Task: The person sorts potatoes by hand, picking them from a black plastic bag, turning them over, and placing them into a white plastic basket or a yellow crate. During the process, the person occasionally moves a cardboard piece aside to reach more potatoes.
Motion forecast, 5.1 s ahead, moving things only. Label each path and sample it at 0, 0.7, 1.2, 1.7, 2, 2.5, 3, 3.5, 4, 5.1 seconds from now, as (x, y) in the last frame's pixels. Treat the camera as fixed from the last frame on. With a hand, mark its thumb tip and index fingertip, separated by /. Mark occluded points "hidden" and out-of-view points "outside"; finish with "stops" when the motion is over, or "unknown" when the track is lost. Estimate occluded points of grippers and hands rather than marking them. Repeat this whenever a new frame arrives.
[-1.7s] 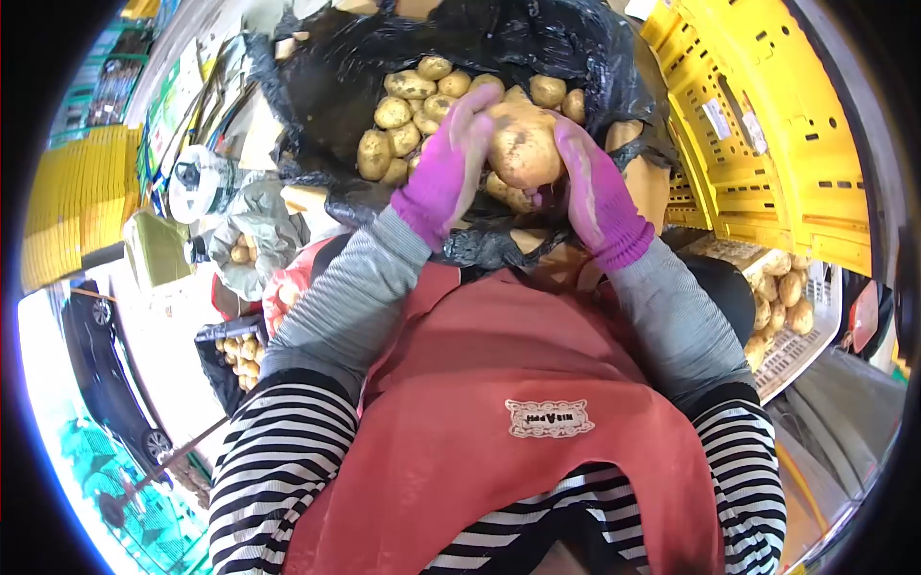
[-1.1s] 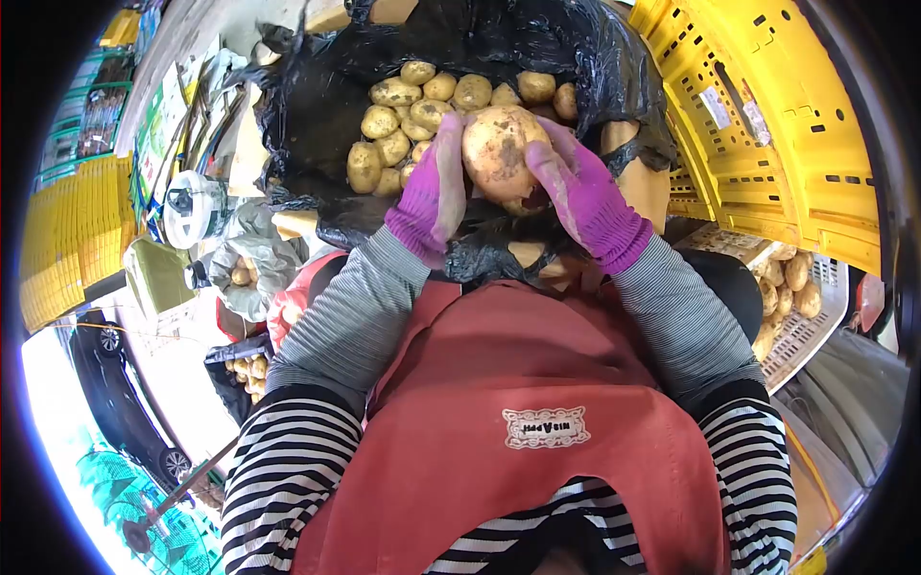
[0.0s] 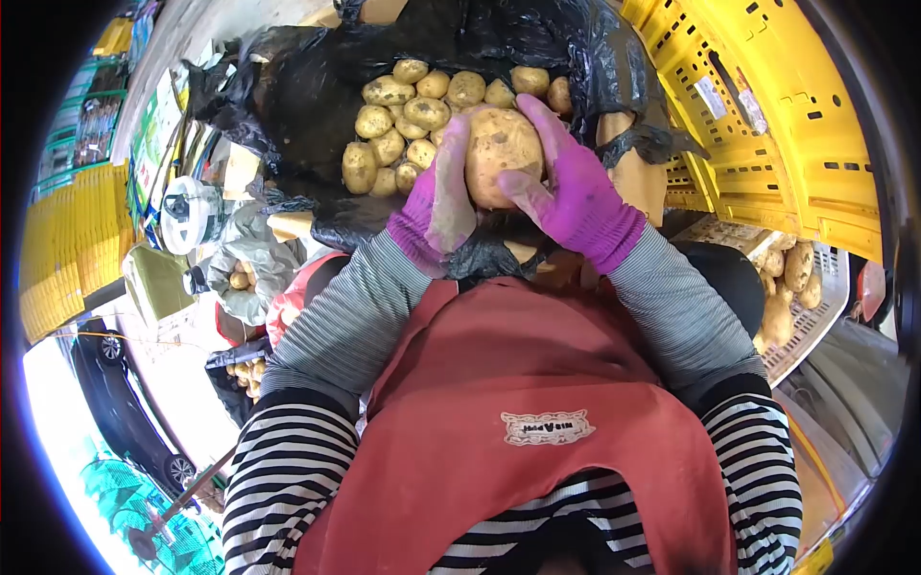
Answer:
large round potato: (502, 157) (522, 164) (502, 153) (266, 235) (278, 349) hidden hidden hidden hidden hidden
pale oval potato: (409, 177) (409, 177) (409, 177) (409, 177) (409, 177) (409, 177) (414, 184) (504, 156) (862, 372) hidden
left hand: (452, 115)/(508, 119) (503, 144)/(504, 101) (446, 112)/(488, 98) (210, 254)/(247, 195) (280, 346)/(272, 337) (293, 172)/(299, 152) (430, 172)/(415, 166) (492, 109)/(502, 122) (429, 119)/(426, 105) (432, 158)/(420, 136)
right hand: (516, 153)/(517, 108) (533, 132)/(537, 102) (541, 120)/(546, 78) (515, 168)/(499, 132) (524, 148)/(509, 118) (522, 139)/(515, 107) (513, 144)/(509, 112) (500, 183)/(507, 113) (851, 406)/(871, 322) (515, 127)/(504, 119)

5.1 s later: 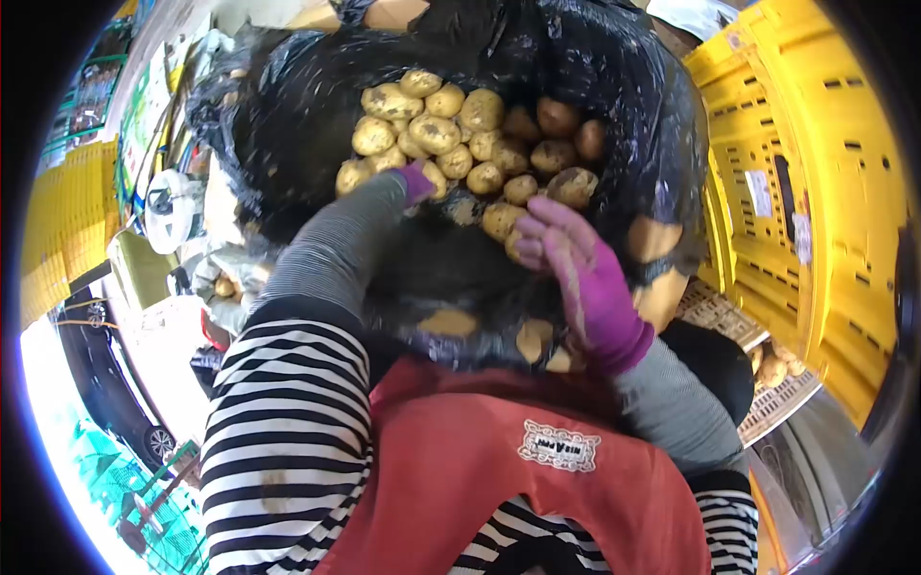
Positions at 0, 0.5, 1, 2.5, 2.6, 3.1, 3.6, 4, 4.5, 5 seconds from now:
smooth tan oval potato: (430, 180) (448, 182) (514, 257) (555, 255) (551, 261) (543, 280) (536, 321) (552, 329) (540, 335) (570, 399)
long yellow potato with dirt marks: (435, 134) (435, 134) (435, 134) (436, 132) (436, 127) (500, 176) (515, 293) (468, 287) (510, 304) (584, 391)
left hand: (436, 189)/(425, 157) (455, 173)/(462, 166) (513, 276)/(544, 217) (431, 130)/(417, 133) (434, 123)/(413, 133) (455, 168)/(508, 108) (479, 319)/(465, 190) (410, 215)/(493, 231) (423, 210)/(499, 238) (532, 280)/(547, 229)
right hand: (549, 237)/(534, 208) (563, 220)/(545, 199) (534, 299)/(551, 218) (609, 220)/(545, 222) (596, 225)/(539, 226) (575, 253)/(536, 223) (567, 304)/(519, 270) (586, 309)/(531, 246) (557, 307)/(508, 260) (573, 469)/(618, 377)

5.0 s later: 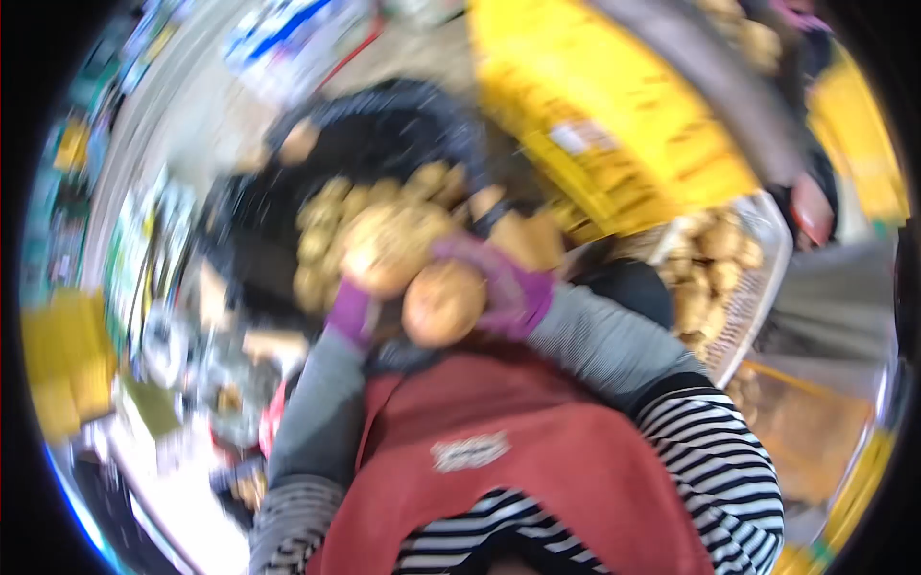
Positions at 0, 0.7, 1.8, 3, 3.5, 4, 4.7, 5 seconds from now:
smooth tan oval potato: (443, 302) (767, 18) hidden hidden hidden hidden hidden hidden
long yellow potato with dirt marks: (394, 244) (754, 81) hidden hidden hidden hidden hidden hidden
potato with a dark patch: hidden hidden hidden hidden (312, 208) (288, 292) (305, 288) (334, 270)
tan round potato: hidden hidden hidden hidden (347, 221) (342, 292) (361, 278) (380, 242)
left hand: (394, 244)/(403, 222) (393, 259)/(401, 257) (408, 248)/(389, 234) (410, 249)/(398, 236) (273, 203)/(329, 186) (317, 299)/(295, 262) (349, 303)/(323, 254) (313, 285)/(342, 242)
right hand: (448, 331)/(422, 240) (788, 28)/(779, 13) (429, 240)/(412, 221) (422, 236)/(408, 218) (426, 244)/(414, 227) (389, 289)/(372, 246) (388, 266)/(376, 227) (384, 255)/(375, 216)

